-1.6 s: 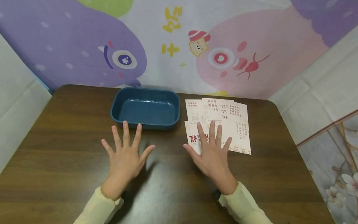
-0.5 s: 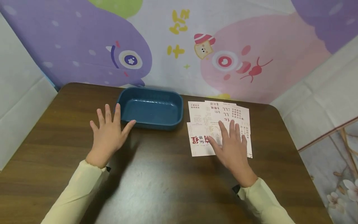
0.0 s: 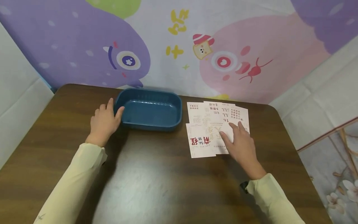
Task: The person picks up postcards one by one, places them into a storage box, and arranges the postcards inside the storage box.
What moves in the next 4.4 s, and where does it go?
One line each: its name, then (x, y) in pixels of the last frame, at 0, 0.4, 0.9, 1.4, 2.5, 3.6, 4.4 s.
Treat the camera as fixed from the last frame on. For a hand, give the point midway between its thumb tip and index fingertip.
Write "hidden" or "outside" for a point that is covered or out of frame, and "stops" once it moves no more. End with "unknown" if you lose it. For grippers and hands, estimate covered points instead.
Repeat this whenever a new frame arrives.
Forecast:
white postcard with lines of red text: (244, 129) (244, 129) (238, 135) (238, 135) (245, 137) (234, 117) (210, 109)
right hand: (222, 127) (230, 127) (240, 132) (240, 141) (249, 135) (237, 112) (209, 102)

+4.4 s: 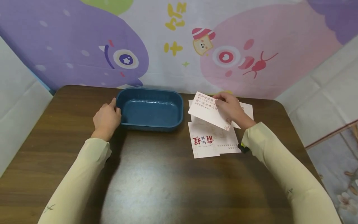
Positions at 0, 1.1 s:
white postcard with lines of red text: (211, 111) (182, 105)
right hand: (211, 100) (183, 94)

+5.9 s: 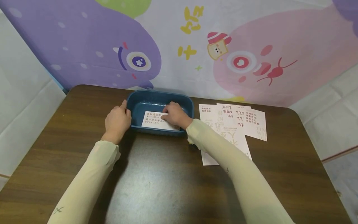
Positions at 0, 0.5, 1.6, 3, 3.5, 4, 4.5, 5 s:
white postcard with large gold characters: (233, 139) (233, 139) (233, 139) (233, 139) (233, 139) (233, 139) (233, 139) (244, 144)
right hand: (161, 115) (161, 115) (175, 105) (211, 112) (222, 116) (233, 125) (236, 132) (234, 135)

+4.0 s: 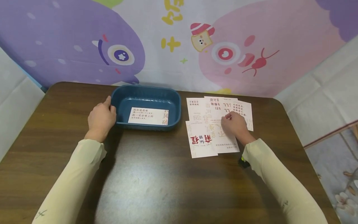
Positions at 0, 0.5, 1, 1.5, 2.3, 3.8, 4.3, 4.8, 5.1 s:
white postcard with large gold characters: (222, 136) (222, 136) (225, 136) (225, 135) (229, 135) (221, 121) (211, 116) (202, 113) (198, 110)
right hand: (221, 118) (224, 125) (222, 128) (223, 126) (228, 120) (212, 105) (201, 100) (191, 97) (186, 96)

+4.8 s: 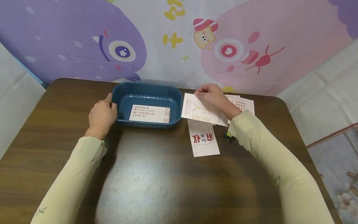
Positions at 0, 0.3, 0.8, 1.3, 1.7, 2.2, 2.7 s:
white postcard with large gold characters: (205, 110) (200, 108) (193, 106) (187, 104) (182, 103) (178, 102) (171, 101)
right hand: (193, 95) (188, 94) (181, 92) (175, 91) (171, 89) (166, 88) (160, 87)

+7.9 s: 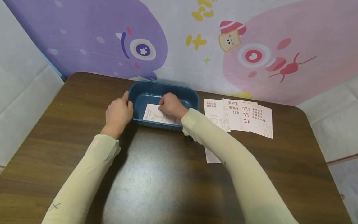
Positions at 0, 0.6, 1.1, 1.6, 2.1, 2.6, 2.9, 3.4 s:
right hand: (159, 108) (162, 103) (176, 97) (192, 100) (206, 105) (217, 114) (221, 117) (225, 125)

